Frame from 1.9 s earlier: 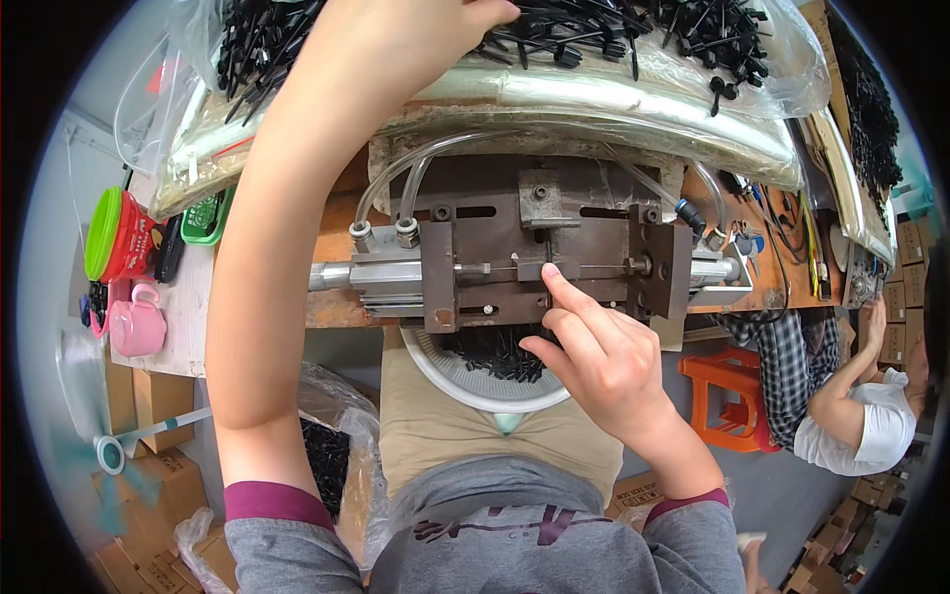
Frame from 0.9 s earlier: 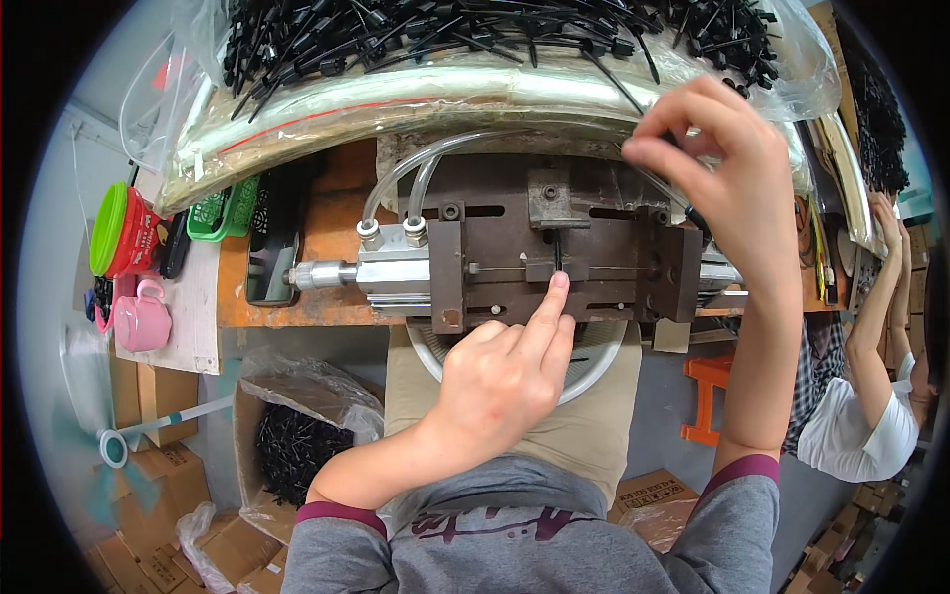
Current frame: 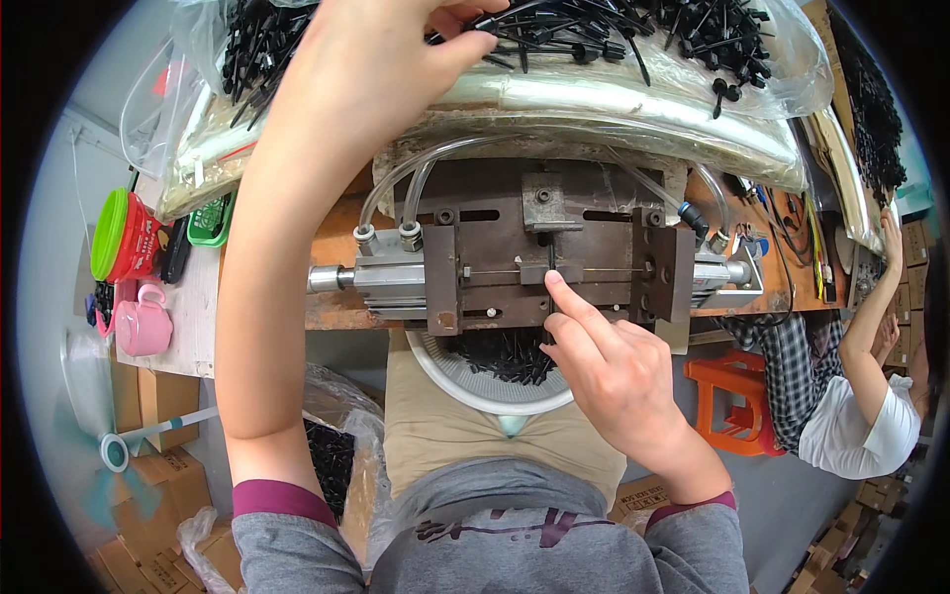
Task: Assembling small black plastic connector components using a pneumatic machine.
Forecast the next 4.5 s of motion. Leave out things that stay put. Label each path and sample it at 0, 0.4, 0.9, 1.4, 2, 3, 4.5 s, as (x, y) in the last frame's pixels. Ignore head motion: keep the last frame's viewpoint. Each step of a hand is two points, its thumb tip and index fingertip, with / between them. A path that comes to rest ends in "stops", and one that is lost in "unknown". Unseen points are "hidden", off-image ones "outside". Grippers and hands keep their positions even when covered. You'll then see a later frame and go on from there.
black plastic stem with cap: (502, 16) (517, 195) (553, 267) (552, 255) hidden hidden hidden
bunch of black plastic stems: hidden hidden hidden (638, 9) (709, 105) (695, 265) hidden
left hand: (475, 50)/(483, 13) (500, 315)/(514, 262) (543, 354)/(549, 331) (548, 351)/(550, 324) (559, 200)/(541, 77) (546, 351)/(554, 321) (541, 362)/(543, 331)
right hand: (560, 351)/(562, 333) (554, 241)/(568, 201) (543, 29)/(535, 19) (610, 2)/(627, 11) (710, 92)/(676, 94) (686, 258)/(678, 260) unknown

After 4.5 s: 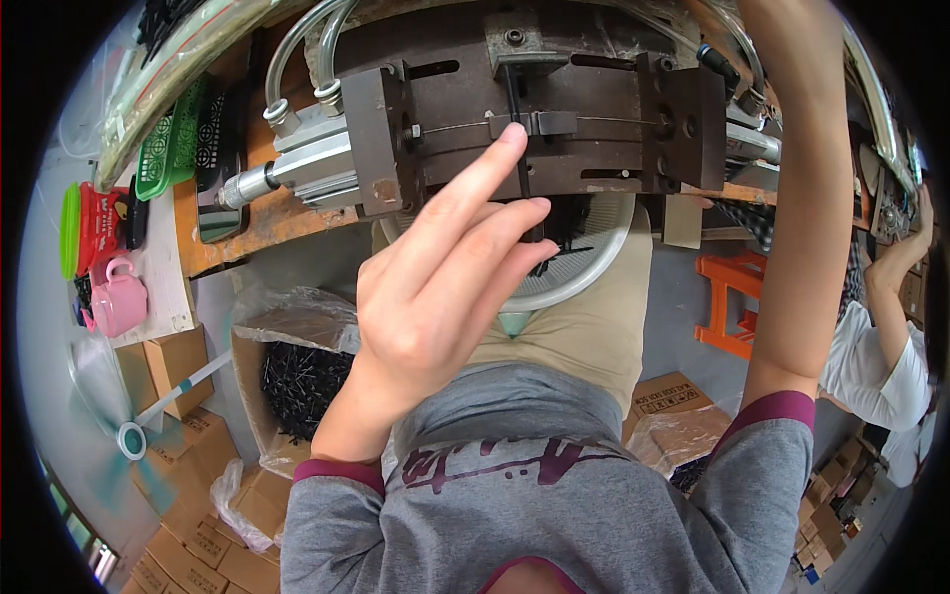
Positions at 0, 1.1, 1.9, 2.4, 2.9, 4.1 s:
black plastic stem with cap: hidden (547, 164) (548, 213) hidden hidden hidden
small bunch of black plastic stems: hidden hidden (402, 299) (396, 285) (404, 291) (381, 319)
left hand: (532, 245)/(528, 202) (518, 333)/(520, 304) (426, 290)/(424, 315) (419, 270)/(423, 265) (435, 278)/(439, 270) (357, 281)/(390, 286)

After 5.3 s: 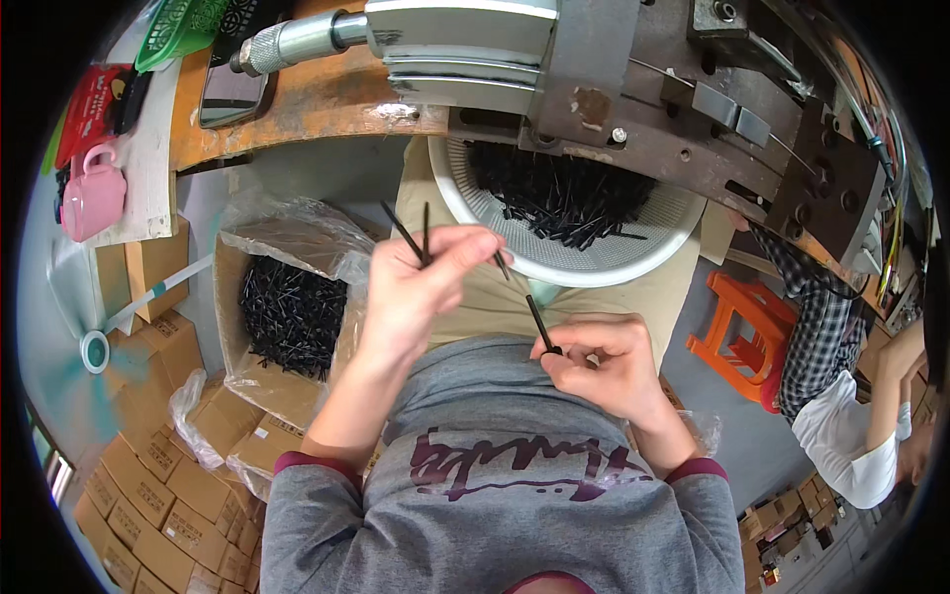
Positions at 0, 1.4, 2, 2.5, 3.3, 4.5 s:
small bunch of black plastic stems: (419, 249) (455, 265) (492, 234) (552, 161) hidden hidden
black plastic stem with cap: (540, 327) (552, 317) (592, 310) (708, 158) (739, 138) hidden
left hand: (473, 229)/(489, 231) (521, 263)/(534, 260) (554, 237)/(565, 236) (622, 308)/(656, 252) unknown
right hand: (540, 365)/(532, 351) (556, 360)/(544, 349) (578, 370)/(603, 335) (683, 246)/(704, 215) (728, 187)/(767, 147) (892, 239)/(882, 214)

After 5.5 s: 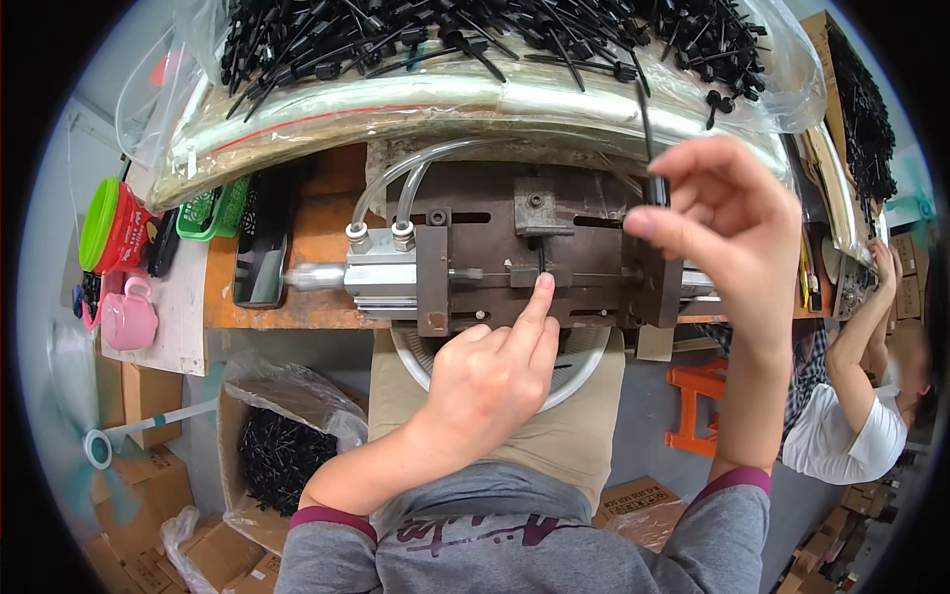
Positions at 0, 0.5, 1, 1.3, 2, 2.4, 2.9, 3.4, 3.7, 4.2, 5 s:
black plastic stem with cap: (650, 148) (543, 276) (543, 272) hidden hidden hidden hidden hidden hidden hidden hidden
black plastic stem with cap: hidden hidden (458, 6) (484, 151) (543, 276) (539, 262) (546, 299) hidden hidden hidden hidden
bunch of black plastic stems: hidden hidden hidden hidden (621, 28) (658, 23) (721, 9) (691, 77) (622, 246) (687, 245) (702, 266)
left hand: (533, 351)/(537, 327) (475, 37)/(488, 15) outside (498, 241)/(493, 87) (543, 366)/(541, 344) (539, 350)/(535, 330) (556, 397)/(562, 354) (567, 282)/(539, 144) (558, 364)/(580, 318) (536, 358)/(539, 333) (534, 388)/(547, 357)
right hand: (634, 215)/(648, 164) (551, 358)/(556, 341) (543, 350)/(545, 303) (582, 28)/outside (604, 50)/(611, 34) (645, 17)/(641, 19) (741, 5)/outside (748, 63)/(722, 52) (652, 201)/(628, 195) (732, 222)/(710, 208) (709, 270)/(697, 238)

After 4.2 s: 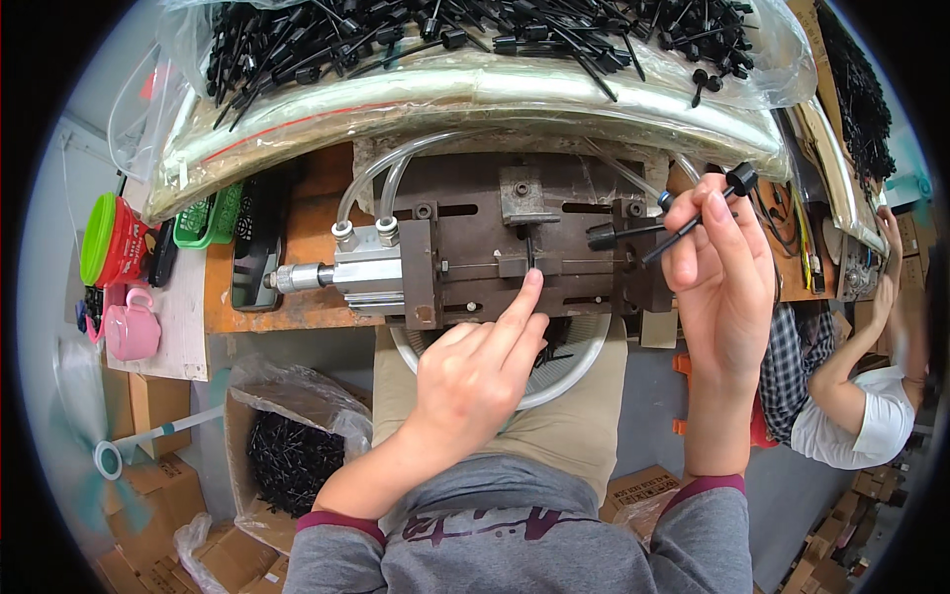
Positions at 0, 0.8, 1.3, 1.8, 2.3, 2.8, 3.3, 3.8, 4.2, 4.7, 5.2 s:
bunch of black plastic stems: (675, 226) (693, 246) (669, 291) (529, 264) (529, 257) hidden hidden hidden hidden hidden hidden
bunch of black plastic stems: hidden hidden hidden hidden (550, 32) (573, 36) (546, 41) (563, 13) (545, 203) (485, 203) (386, 242)
black plastic stem with cap: hidden hidden hidden hidden hidden (593, 48) (588, 254) (528, 266) (528, 261) hidden hidden
black plastic stem with cap: hidden hidden hidden hidden hidden hidden hidden hidden (580, 257) (565, 321) (530, 256)
left hand: (531, 348)/(532, 323) (529, 379)/(539, 346) (524, 346)/(534, 314) (555, 44)/(574, 17) (531, 32)/(538, 19) (612, 32)/(588, 49) (515, 33)/(517, 17) (534, 8)/(551, 0) (495, 226)/(556, 167) (477, 291)/(508, 236) (427, 301)/(437, 198)
right hand: (721, 199)/(698, 187) (700, 251)/(686, 218) (651, 351)/(674, 272) (545, 353)/(542, 330) (537, 343)/(540, 324) (617, 174)/(656, 114) (568, 316)/(586, 290) (534, 345)/(534, 326) (534, 342)/(531, 316) (550, 394)/(567, 366) (540, 342)/(538, 322)

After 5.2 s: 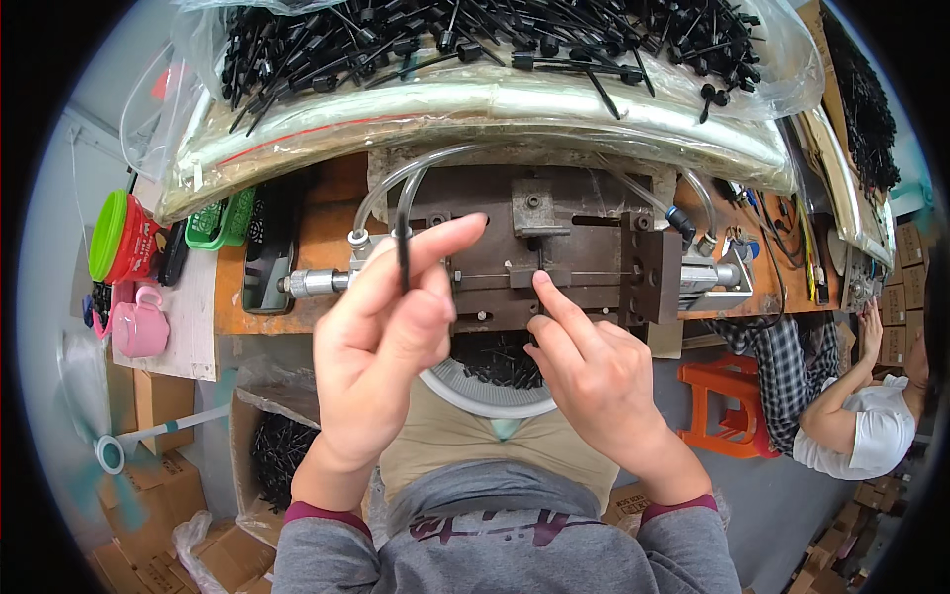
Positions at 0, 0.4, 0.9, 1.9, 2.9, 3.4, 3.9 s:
bunch of black plastic stems: (404, 252) (489, 272) (540, 281) hidden hidden hidden hidden
black plastic stem with cap: (540, 267) (540, 291) hidden hidden hidden hidden hidden
bunch of black plastic stems: hidden hidden (602, 65) (681, 114) (652, 314) (678, 277) (674, 316)
black plastic stem with cap: hidden hidden hidden hidden hidden (543, 290) (543, 268)
left hand: (443, 311)/(453, 211) (469, 353)/(464, 271) (535, 368)/(534, 347) (554, 328)/(538, 255) (549, 354)/(549, 323) (537, 373)/(541, 341) (532, 358)/(539, 323)
right hand: (547, 351)/(546, 332) (584, 210)/(597, 171) (622, 77)/(614, 52) (699, 77)/(662, 82) (621, 298)/(645, 322) (659, 266)/(638, 252) (667, 363)/(678, 295)

